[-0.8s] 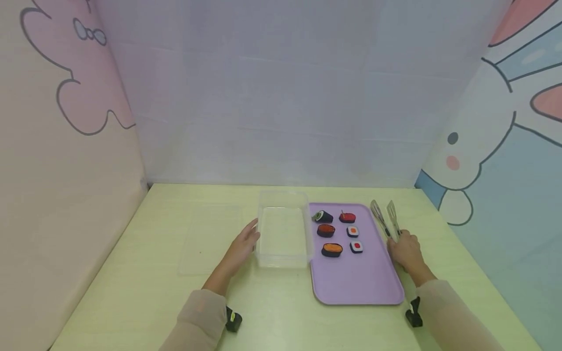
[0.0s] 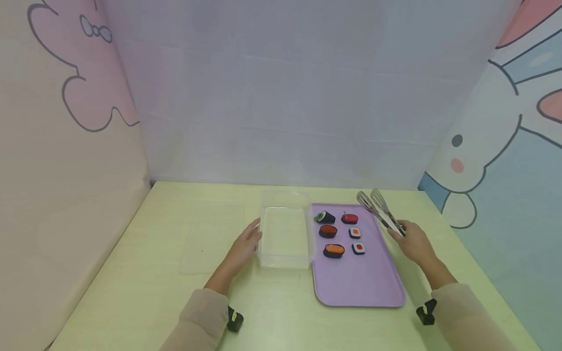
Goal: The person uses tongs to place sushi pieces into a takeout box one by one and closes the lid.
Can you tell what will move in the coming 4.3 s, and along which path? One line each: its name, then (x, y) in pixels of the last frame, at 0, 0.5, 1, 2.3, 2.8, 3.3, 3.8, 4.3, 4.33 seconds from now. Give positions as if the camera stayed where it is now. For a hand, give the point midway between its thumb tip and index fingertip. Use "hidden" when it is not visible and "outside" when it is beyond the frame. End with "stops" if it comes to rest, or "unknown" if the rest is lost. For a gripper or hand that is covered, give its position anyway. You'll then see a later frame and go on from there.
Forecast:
metal tongs: (383, 214) (361, 218) (349, 219) (316, 202) (298, 207) (295, 211) (330, 206) (357, 223) (357, 224)
cone hand roll sushi with green filling: (325, 217) (325, 217) (325, 217) (294, 201) (279, 208) (277, 213) stops
right hand: (392, 226) (374, 229) (362, 227) (334, 208) (313, 210) (309, 211) (343, 213) (369, 230) (369, 230)

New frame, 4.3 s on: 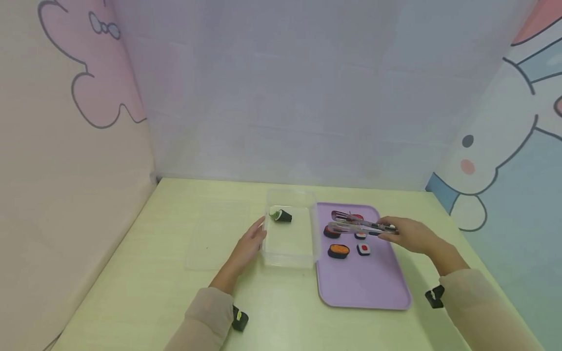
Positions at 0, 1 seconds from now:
red roe gunkan sushi: (332, 232) (332, 217)

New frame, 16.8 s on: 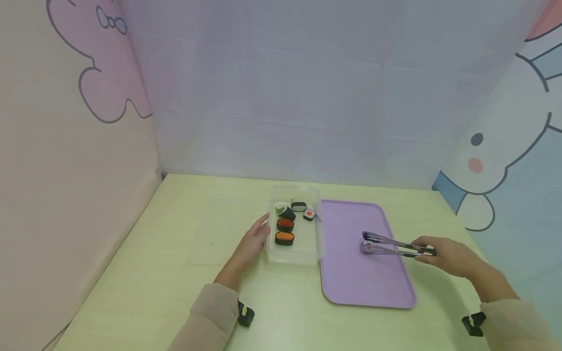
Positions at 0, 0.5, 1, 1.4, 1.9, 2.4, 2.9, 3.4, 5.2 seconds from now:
metal tongs: (397, 247) (386, 241) (368, 223) (342, 220) (335, 221) (342, 220) (354, 209) (374, 206) (407, 236)
maki roll with red center: (368, 247) (358, 241) (338, 222) (314, 221) (309, 225) (309, 239) stops
right hand: (411, 254) (399, 249) (384, 230) (359, 225) (351, 227) (358, 226) (367, 220) (384, 222) (414, 244)

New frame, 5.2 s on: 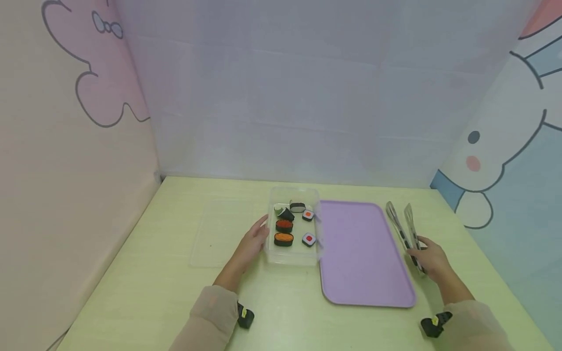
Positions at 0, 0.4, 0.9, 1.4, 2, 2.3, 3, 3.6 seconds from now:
right hand: (413, 243) (411, 243) (404, 226) (327, 204) (257, 211) (242, 219) (237, 233) (234, 228)

